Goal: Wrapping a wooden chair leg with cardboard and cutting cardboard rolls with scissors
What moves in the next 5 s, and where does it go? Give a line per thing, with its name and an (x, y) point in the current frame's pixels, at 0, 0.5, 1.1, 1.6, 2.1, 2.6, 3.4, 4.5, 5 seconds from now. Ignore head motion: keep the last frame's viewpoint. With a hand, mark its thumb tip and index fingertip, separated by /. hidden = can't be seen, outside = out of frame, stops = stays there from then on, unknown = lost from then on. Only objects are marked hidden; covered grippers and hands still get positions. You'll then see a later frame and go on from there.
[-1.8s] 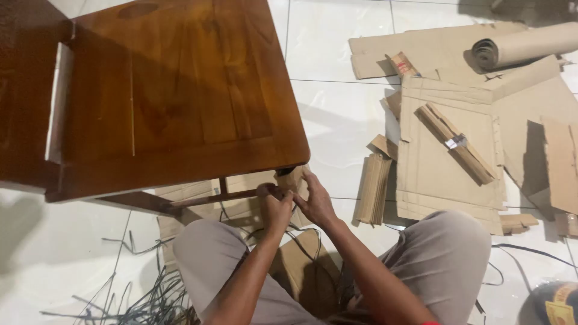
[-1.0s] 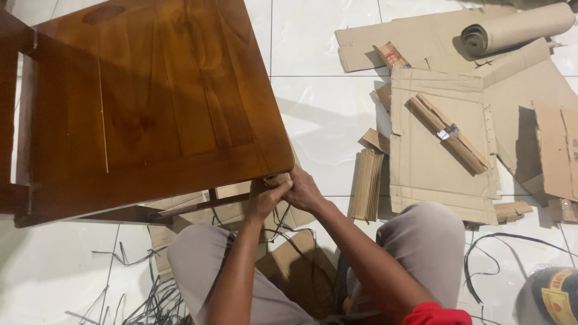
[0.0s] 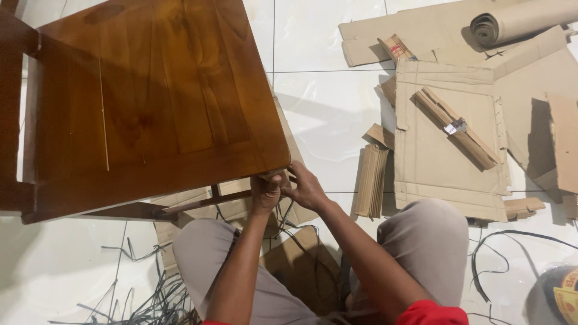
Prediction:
curved cardboard strip: (279, 176) (281, 180) (281, 178) (282, 182) (280, 183) (267, 179) (285, 191) (264, 191) (269, 188)
left hand: (283, 176)/(269, 159) (279, 178)/(269, 165) (279, 177)/(267, 163) (275, 174)/(266, 163) (267, 174)/(261, 164) (252, 180)/(240, 163) (264, 183)/(257, 169) (252, 183)/(245, 168) (266, 178)/(261, 162)
right hand: (280, 189)/(283, 162) (282, 190)/(281, 160) (278, 193)/(284, 163) (284, 230)/(281, 218) (282, 242)/(282, 232) (287, 270)/(293, 264) (286, 201)/(292, 176) (276, 198)/(271, 172) (271, 197)/(269, 185)

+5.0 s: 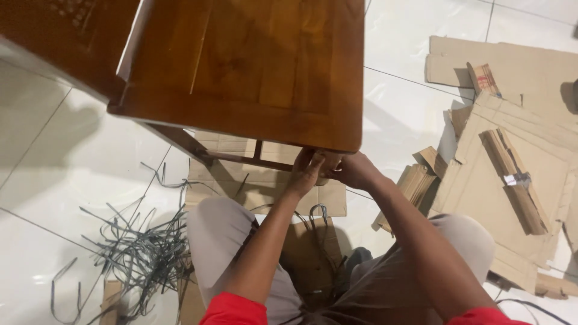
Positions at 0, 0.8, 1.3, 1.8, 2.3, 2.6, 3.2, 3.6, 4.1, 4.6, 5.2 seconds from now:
curved cardboard strip: (327, 166) (336, 172) (340, 171) (340, 161) (386, 175) (398, 185) (380, 201) (403, 200) (472, 187) (551, 207) (445, 199)
stack of folded cardboard strips: (406, 195) (406, 195) (406, 195) (406, 195) (406, 195) (406, 195) (406, 195) (406, 195) (421, 201) (408, 201) (416, 216)
left hand: (329, 156)/(328, 139) (321, 175)/(319, 172) (331, 181)/(320, 178) (339, 179)/(338, 183) (370, 189)/(368, 191) (385, 198)/(387, 197) (371, 207)/(371, 198) (389, 217)/(392, 206) (416, 228)/(416, 221) (406, 233)/(390, 208) (412, 228)/(403, 223)
right hand: (327, 175)/(327, 164) (331, 183)/(335, 174) (328, 180)/(332, 168) (352, 164)/(357, 143) (417, 175)/(411, 169) (427, 190)/(419, 180) (401, 266)/(394, 244) (413, 230)/(427, 211) (466, 242)/(484, 236) (516, 254)/(544, 254) (436, 239)/(442, 227)

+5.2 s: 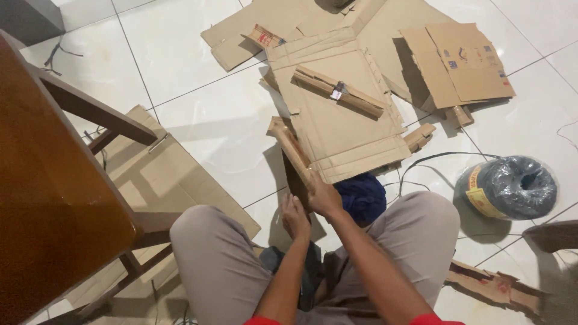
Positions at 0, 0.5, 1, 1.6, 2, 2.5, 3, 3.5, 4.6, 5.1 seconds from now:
curved cardboard strip: (294, 155) (320, 149) (392, 106) (309, 172) (316, 168) (339, 173) (384, 199) (500, 295) hidden hidden
stack of folded cardboard strips: (294, 179) (321, 165) (397, 116) (315, 171) (321, 165) (342, 175) (385, 200) (501, 294) hidden hidden
short torn cardboard strip: (419, 137) (419, 137) (419, 137) (419, 137) (420, 137) (377, 159) (398, 185) (505, 289) hidden hidden
left hand: (295, 195)/(291, 193) (313, 201)/(322, 192) (350, 189)/(353, 179) (324, 173)/(306, 174) (332, 172)/(313, 170) (352, 183)/(332, 182) (375, 221)/(373, 211) (368, 212)/(367, 208) (275, 115)/(265, 106) (275, 111)/(263, 108)
right hand: (311, 191)/(311, 176) (306, 173)/(316, 172) (392, 132)/(402, 126) (383, 175)/(396, 178) (397, 171)/(400, 172) (379, 215)/(382, 201) (388, 239)/(392, 229) (486, 294)/(491, 309) (333, 147)/(345, 133) (329, 158)/(340, 139)

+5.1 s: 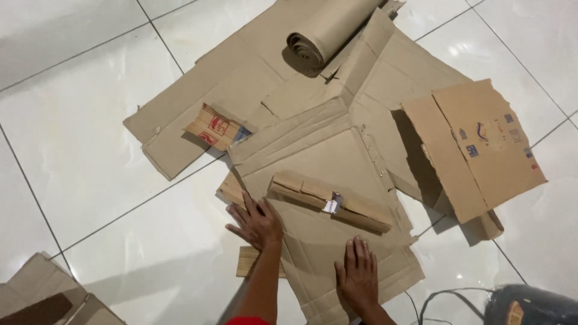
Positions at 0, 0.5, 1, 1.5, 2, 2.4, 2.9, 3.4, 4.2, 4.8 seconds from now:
roll of brown cardboard: (334, 29) (334, 29) (358, 19) (281, 110) (303, 215) (281, 218) (269, 217) (236, 242) (261, 212) (248, 208)
left hand: (262, 200)/(244, 192) (269, 208)/(246, 194) (273, 219)/(257, 212) (278, 222)/(257, 213) (276, 216)/(298, 216) (221, 250)/(219, 248) (235, 272)/(226, 261) (235, 291)/(219, 280) (280, 255)/(268, 252) (272, 252)/(258, 253)
right hand: (336, 265)/(350, 242) (351, 100)/(356, 95) (327, 43)/(352, 60) (329, 177)/(311, 159) (361, 280)/(339, 272) (348, 261)/(348, 218) (321, 252)/(340, 211) (299, 273)/(307, 240) outside outside

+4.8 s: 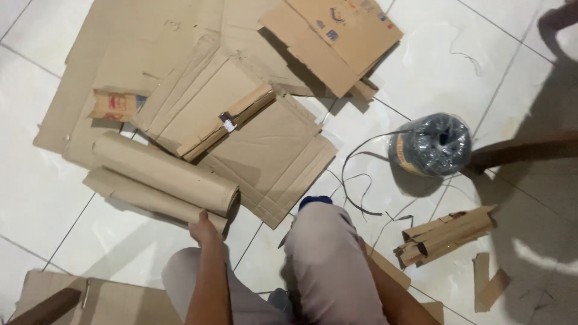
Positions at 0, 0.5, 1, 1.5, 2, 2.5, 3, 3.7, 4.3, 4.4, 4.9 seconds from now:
roll of brown cardboard: (164, 182) (157, 191) (155, 202) (144, 223) (139, 243) (152, 235) (145, 234) (136, 273) (151, 265) (164, 252) (157, 303)
dark blue cloth: (315, 201) (312, 238) (317, 192) (316, 198) stops
scissors: hidden (275, 262) (275, 262) (290, 227) (288, 233) stops
left hand: (202, 207)/(196, 214) (199, 222)/(191, 235) (188, 253)/(180, 261) (194, 283)/(186, 286) (201, 287)/(191, 291) (206, 283)/(198, 288) (208, 280)/(197, 285) outside/(184, 299) (246, 313)/outside (244, 307)/outside outside
right hand: (328, 241)/(335, 225) (348, 241)/(340, 227) (347, 188)/(358, 177) (306, 197)/(295, 193) (196, 191)/(195, 167) (197, 216)/(203, 190) (197, 238)/(198, 209) (247, 280)/(219, 268) (249, 299)/(198, 252) (242, 275)/(207, 236) (225, 291)/(184, 261)

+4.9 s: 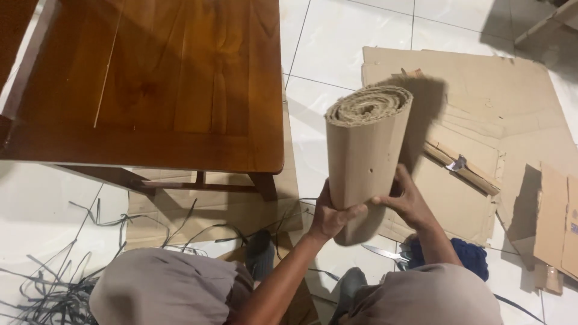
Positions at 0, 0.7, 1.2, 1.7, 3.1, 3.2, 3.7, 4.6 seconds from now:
roll of brown cardboard: (366, 158) (390, 164) (411, 160) (360, 160) (384, 164) (379, 164) (368, 162) (359, 161)
left hand: (370, 211)/(349, 172) (312, 185)/(303, 159) (304, 209)/(303, 209) (270, 210)/(262, 215) (338, 194)/(316, 188) (340, 200)/(319, 194) (337, 205)/(316, 203) (306, 210)/(313, 210)
right hand: (373, 203)/(382, 168) (374, 223)/(385, 184) (392, 196)/(403, 165) (353, 186)/(381, 162) (411, 155)/(440, 145) (404, 161)/(432, 145) (419, 195)/(430, 189) (403, 254)/(404, 248)

